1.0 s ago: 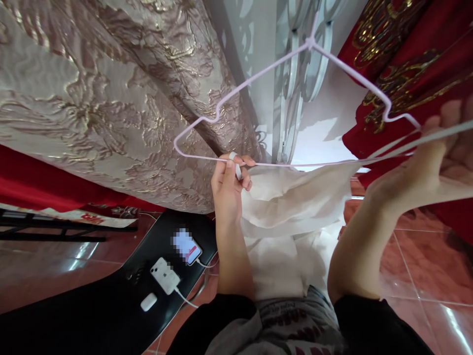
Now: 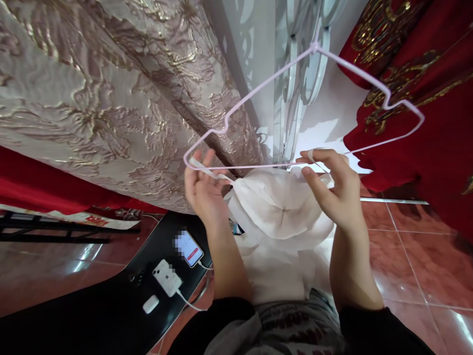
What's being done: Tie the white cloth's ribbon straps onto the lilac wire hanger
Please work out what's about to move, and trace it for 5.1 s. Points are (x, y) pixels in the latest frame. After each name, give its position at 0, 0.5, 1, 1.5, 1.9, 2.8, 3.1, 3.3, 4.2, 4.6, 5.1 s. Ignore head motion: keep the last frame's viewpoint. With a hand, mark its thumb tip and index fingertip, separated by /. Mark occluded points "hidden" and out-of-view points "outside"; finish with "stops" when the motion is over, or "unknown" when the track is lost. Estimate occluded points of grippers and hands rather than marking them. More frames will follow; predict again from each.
lilac wire hanger: (307, 115) (301, 116) (302, 116) (299, 117) (304, 115) (312, 119) (312, 118) (311, 115) (310, 111) (292, 115) (299, 116)
white cloth with ribbon straps: (281, 217) (274, 216) (278, 218) (295, 222) (295, 220) (290, 222) (288, 222) (288, 219) (280, 218) (287, 219) (287, 219)
left hand: (210, 172)/(200, 155) (215, 140)/(210, 130) (198, 157)/(215, 167) (195, 153)/(212, 167) (201, 157)/(218, 167) (201, 157)/(216, 169) (201, 157)/(216, 170) (202, 158)/(220, 167) (181, 169)/(182, 159) (220, 160)/(231, 170) (221, 158)/(232, 170)
right hand: (303, 171)/(301, 161) (313, 173)/(299, 168) (317, 179)/(297, 174) (377, 146)/(399, 123) (373, 145)/(405, 111) (443, 127)/(462, 124) (391, 132)/(400, 130) (387, 144)/(403, 136) (301, 177)/(294, 172) (339, 156)/(358, 133) (360, 147)/(363, 147)

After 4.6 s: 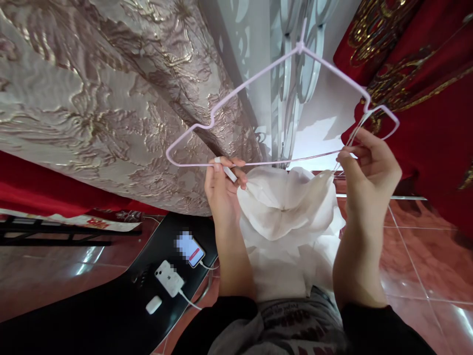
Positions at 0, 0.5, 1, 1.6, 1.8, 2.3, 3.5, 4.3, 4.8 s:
lilac wire hanger: (290, 113) (297, 115) (293, 115) (309, 113) (301, 113) (300, 115) (299, 114) (301, 111) (293, 113)
white cloth with ribbon straps: (287, 217) (286, 217) (285, 217) (294, 217) (288, 217) (274, 219) (297, 217) (285, 215) (281, 215)
left hand: (220, 159)/(230, 170) (220, 158)/(231, 170) (221, 159)/(232, 171) (230, 160)/(237, 171) (231, 162)/(239, 169) (176, 163)/(170, 152) (201, 153)/(211, 166) (231, 167)/(230, 169) (162, 145)/(190, 134)
right hand: (338, 154)/(355, 130) (358, 144)/(361, 144) (348, 138)/(342, 116) (404, 161)/(416, 155) (309, 165)/(305, 161) (306, 168)/(306, 162) (399, 126)/(418, 111) (290, 165)/(284, 159) (286, 172)/(279, 161)

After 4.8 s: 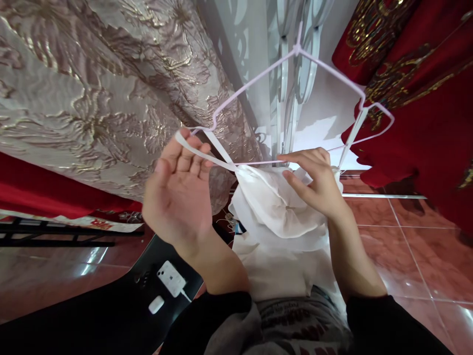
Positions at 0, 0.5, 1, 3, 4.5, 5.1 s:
lilac wire hanger: (290, 113) (287, 113) (290, 115) (308, 113) (295, 117) (299, 116)
white cloth with ribbon straps: (279, 215) (273, 216) (283, 217) (296, 216) (272, 220) (279, 219)
left hand: (159, 148)/(187, 136) (213, 165)/(216, 156) (227, 167)/(228, 172) (238, 164)/(237, 169) (200, 141)/(206, 140) (229, 159)/(231, 163)
right hand: (285, 172)/(277, 161) (286, 179)/(277, 164) (338, 162)/(369, 130) unknown

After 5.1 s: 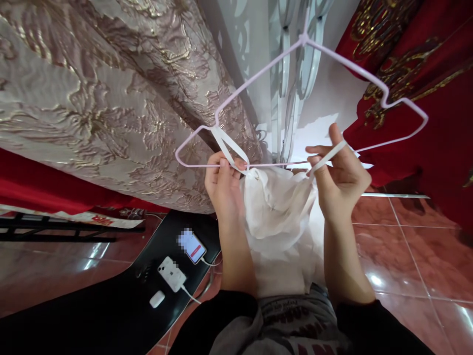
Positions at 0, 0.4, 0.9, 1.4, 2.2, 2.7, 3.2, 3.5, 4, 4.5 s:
lilac wire hanger: (302, 111) (299, 112) (300, 110) (294, 107) (296, 108) (280, 112) (289, 109) stops
white cloth with ribbon straps: (279, 217) (299, 217) (290, 217) (281, 210) (270, 215) (272, 214) (281, 215) stops
left hand: (228, 155)/(231, 160) (222, 154)/(225, 161) (236, 154)/(226, 154) (234, 166)/(230, 164) (176, 158)/(147, 149) (223, 166)/(215, 160) (226, 168)/(225, 167) (220, 168)/(223, 164) stops
right hand: (311, 162)/(333, 127) (418, 133)/(431, 113) (413, 125)/(433, 89) (282, 171)/(275, 161) (289, 169)/(278, 162) (304, 175)/(303, 157) (329, 174)/(354, 151) (329, 173)/(346, 158) (324, 174)/(338, 166) (325, 174)/(342, 165)

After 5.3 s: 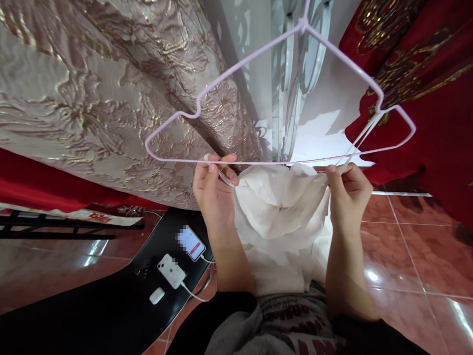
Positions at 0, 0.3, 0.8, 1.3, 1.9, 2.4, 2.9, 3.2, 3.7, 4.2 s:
lilac wire hanger: (288, 105) (298, 105) (302, 107) (290, 107) (293, 108) (296, 108) (302, 110) (303, 106) (299, 106) (299, 107)
white cloth with ribbon straps: (281, 215) (283, 215) (286, 216) (284, 216) (285, 213) (282, 213) (289, 214) (291, 214) (281, 214) (268, 215)
left hand: (213, 159)/(218, 163) (216, 159)/(218, 163) (215, 158)/(217, 164) (214, 160)/(217, 165) (216, 161)/(218, 164) (214, 160)/(217, 164) (217, 159)/(217, 165) (224, 160)/(223, 164) (214, 167)/(206, 159) (164, 144)/(158, 135)
right hand: (329, 167)/(332, 181) (344, 172)/(338, 169) (389, 153)/(405, 124) (382, 145)/(369, 133) (379, 143)/(404, 128) (378, 139)/(370, 124) unknown

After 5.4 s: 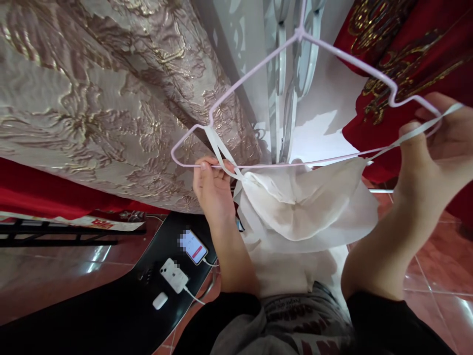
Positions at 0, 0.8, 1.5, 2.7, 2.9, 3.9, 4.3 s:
lilac wire hanger: (302, 108) (305, 108) (296, 107) (282, 110) (284, 108) (291, 110) (296, 110)
white cloth with ribbon straps: (297, 215) (293, 215) (285, 210) (277, 214) (284, 214) stops
left hand: (203, 158)/(214, 166) (210, 160)/(221, 168) (233, 169)/(241, 166) (206, 159)/(215, 162) (211, 158)/(217, 163) stops

